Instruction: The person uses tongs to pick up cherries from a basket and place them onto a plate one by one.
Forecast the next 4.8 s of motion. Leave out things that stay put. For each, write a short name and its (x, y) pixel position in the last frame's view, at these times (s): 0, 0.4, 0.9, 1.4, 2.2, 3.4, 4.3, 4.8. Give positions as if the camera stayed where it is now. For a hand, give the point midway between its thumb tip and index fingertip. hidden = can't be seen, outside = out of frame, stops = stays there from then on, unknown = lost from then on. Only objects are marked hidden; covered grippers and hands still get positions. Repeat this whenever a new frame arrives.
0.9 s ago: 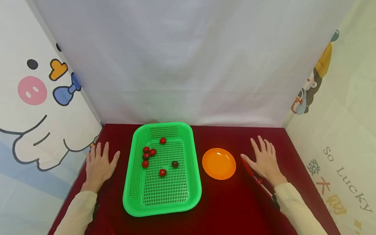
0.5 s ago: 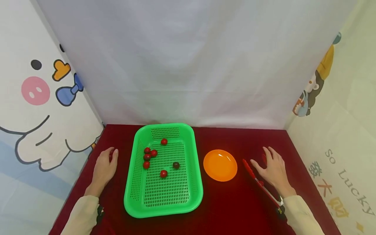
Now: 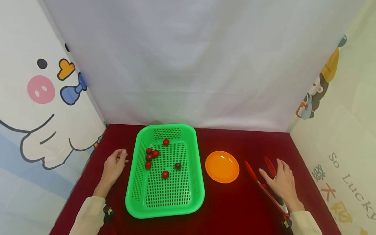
red and steel tongs: (269, 185) (269, 185) (269, 185) (269, 184) (269, 185) (265, 173) (253, 164) (244, 161)
left hand: (127, 148) (133, 151) (135, 153) stops
right hand: (262, 163) (263, 167) (259, 171) (260, 176) (259, 177) (254, 164) (243, 156) (235, 154)

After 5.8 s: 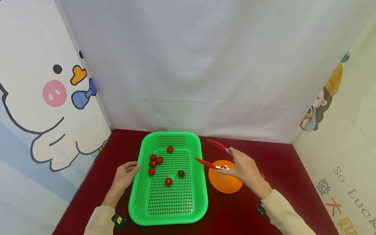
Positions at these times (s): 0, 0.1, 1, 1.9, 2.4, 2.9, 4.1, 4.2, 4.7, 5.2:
red and steel tongs: (227, 161) (226, 161) (210, 165) (204, 170) (202, 171) (201, 172) (207, 170) (208, 169) (213, 170) (222, 170)
dark cherry: (181, 174) (181, 174) (181, 174) (181, 174) (181, 174) (181, 174) (182, 166) (183, 164) (187, 159) (198, 156)
right hand: (218, 160) (216, 159) (202, 164) (194, 170) (193, 173) (193, 174) (198, 170) (199, 169) (205, 167) (214, 167)

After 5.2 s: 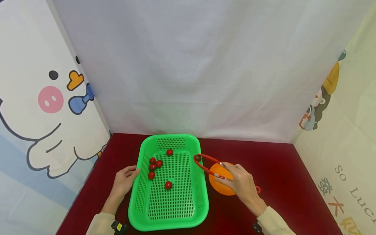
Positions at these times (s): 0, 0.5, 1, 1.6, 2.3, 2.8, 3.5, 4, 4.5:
red and steel tongs: (223, 172) (232, 175) (238, 180) (241, 187) (241, 189) (241, 189) (242, 188) (241, 183) (240, 177)
dark cherry: (197, 159) (207, 160) (214, 164) (217, 173) stops
right hand: (215, 169) (224, 172) (230, 177) (231, 182) (231, 185) (231, 185) (232, 183) (231, 179) (231, 173)

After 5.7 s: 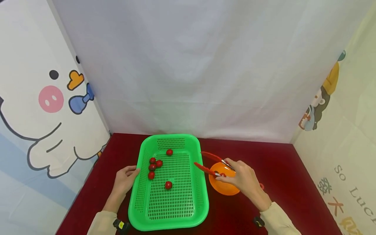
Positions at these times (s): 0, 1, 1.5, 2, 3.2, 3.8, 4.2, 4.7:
red and steel tongs: (224, 170) (209, 172) (200, 175) (195, 178) (190, 182) (192, 182) (194, 180) (198, 180)
red cherry: (168, 185) (168, 185) (168, 185) (168, 185) (169, 184) (170, 183) (169, 179) (172, 175)
right hand: (216, 169) (200, 171) (192, 173) (189, 177) (185, 182) (186, 181) (187, 178) (191, 178)

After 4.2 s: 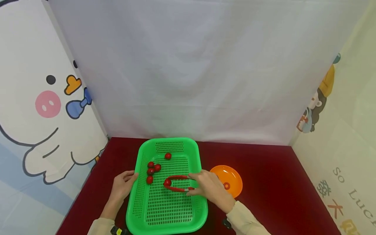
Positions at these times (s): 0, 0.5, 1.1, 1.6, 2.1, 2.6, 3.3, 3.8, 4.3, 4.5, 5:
red and steel tongs: (193, 184) (197, 183) (204, 181) (212, 181) (220, 183) (229, 186) (239, 192) (245, 197) (245, 200) stops
red cherry: (167, 183) (171, 178) (177, 171) (186, 168) (195, 167) (203, 168) (214, 174) (219, 179) (220, 185) stops
right hand: (185, 182) (190, 181) (198, 179) (206, 180) (213, 180) (221, 182) (231, 188) (236, 193) stops

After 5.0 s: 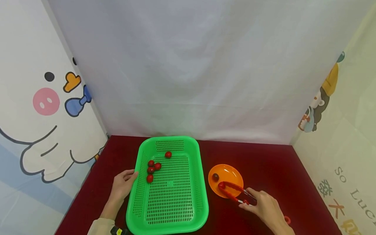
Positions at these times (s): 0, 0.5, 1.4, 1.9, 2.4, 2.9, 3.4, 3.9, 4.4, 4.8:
red and steel tongs: (247, 199) (247, 199) (246, 186) (242, 180) (234, 172) (224, 165) (216, 162) (208, 159) (202, 157) (198, 155)
right hand: (237, 194) (237, 194) (236, 181) (233, 175) (226, 169) (216, 163) (209, 161) (201, 159) (195, 157) (192, 155)

